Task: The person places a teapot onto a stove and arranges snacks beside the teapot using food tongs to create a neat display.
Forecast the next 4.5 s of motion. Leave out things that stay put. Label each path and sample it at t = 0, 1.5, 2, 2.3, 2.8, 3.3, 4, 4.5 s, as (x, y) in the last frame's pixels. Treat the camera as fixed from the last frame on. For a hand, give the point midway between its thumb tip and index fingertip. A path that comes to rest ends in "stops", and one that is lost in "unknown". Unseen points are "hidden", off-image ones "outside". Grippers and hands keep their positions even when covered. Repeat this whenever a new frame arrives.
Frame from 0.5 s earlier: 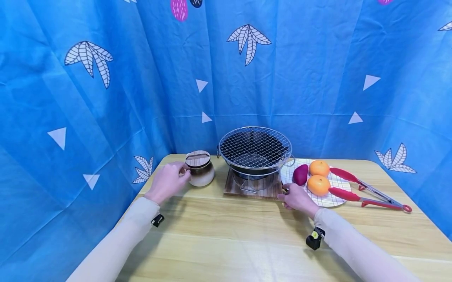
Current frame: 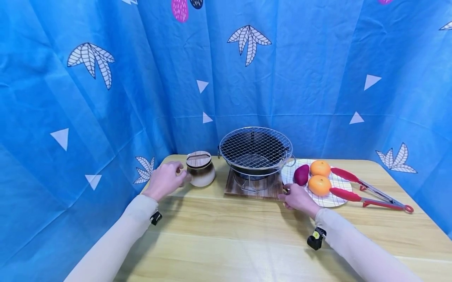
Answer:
left hand: (180, 171) (183, 178) (183, 181) stops

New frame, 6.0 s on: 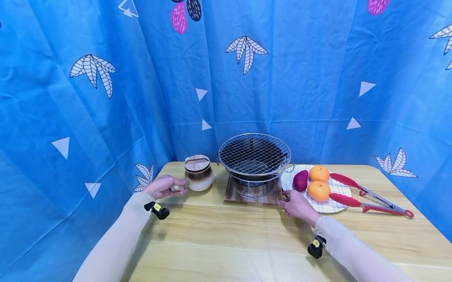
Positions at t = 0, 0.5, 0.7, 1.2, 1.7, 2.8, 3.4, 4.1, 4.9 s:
brown and cream ceramic teapot: (198, 174) (195, 168) (194, 166) (192, 157) (192, 149) (199, 136) (206, 130) (218, 127) (236, 127)
left hand: (183, 185) (180, 179) (178, 176) (177, 168) (177, 159) (183, 145) (190, 138) (201, 133) (219, 133)

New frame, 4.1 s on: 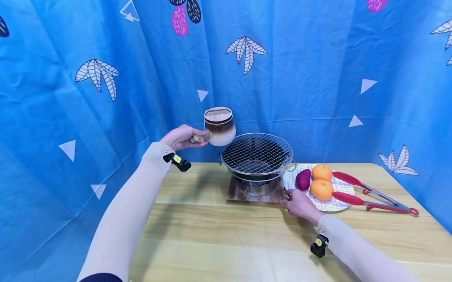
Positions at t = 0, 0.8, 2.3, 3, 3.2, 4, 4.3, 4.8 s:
brown and cream ceramic teapot: (220, 128) (238, 127) (244, 130) stops
left hand: (203, 134) (220, 133) (227, 136) (228, 136) (227, 137) (228, 137) (228, 135) (224, 134)

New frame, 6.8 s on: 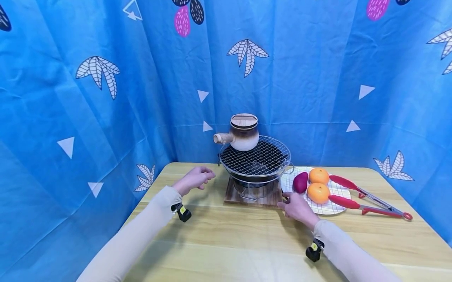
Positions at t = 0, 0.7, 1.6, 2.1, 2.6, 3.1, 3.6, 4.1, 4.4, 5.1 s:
left hand: (211, 174) (214, 187) (222, 197) stops
right hand: (278, 200) (278, 200) (278, 200) (278, 200) (278, 200) (277, 200) (279, 203) (287, 204) (298, 204) (325, 200)

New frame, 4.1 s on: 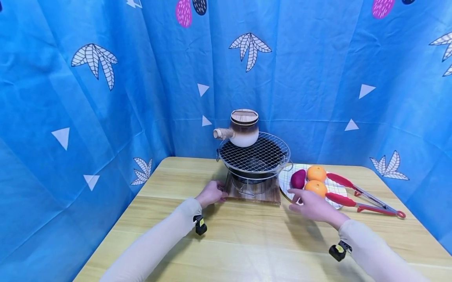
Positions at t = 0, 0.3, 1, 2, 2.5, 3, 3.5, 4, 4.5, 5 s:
right hand: (286, 201) (297, 201) (323, 198) (349, 197) (357, 198) (364, 201) (367, 204) stops

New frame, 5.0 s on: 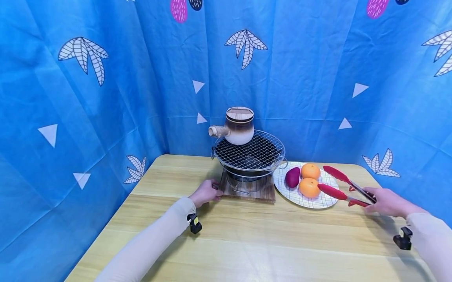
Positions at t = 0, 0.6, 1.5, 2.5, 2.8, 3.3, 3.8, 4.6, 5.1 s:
red and steel food tongs: (354, 193) (350, 194) (345, 194) (343, 193) (342, 192) (345, 187) (345, 177) (355, 161) (349, 155)
orange: (309, 187) (309, 187) (309, 187) (309, 187) (309, 186) (309, 179) (309, 172) (309, 153) (303, 144)
right hand: (362, 200) (357, 198) (353, 197) (353, 197) (353, 196) (353, 190) (353, 182) (354, 164) (349, 153)

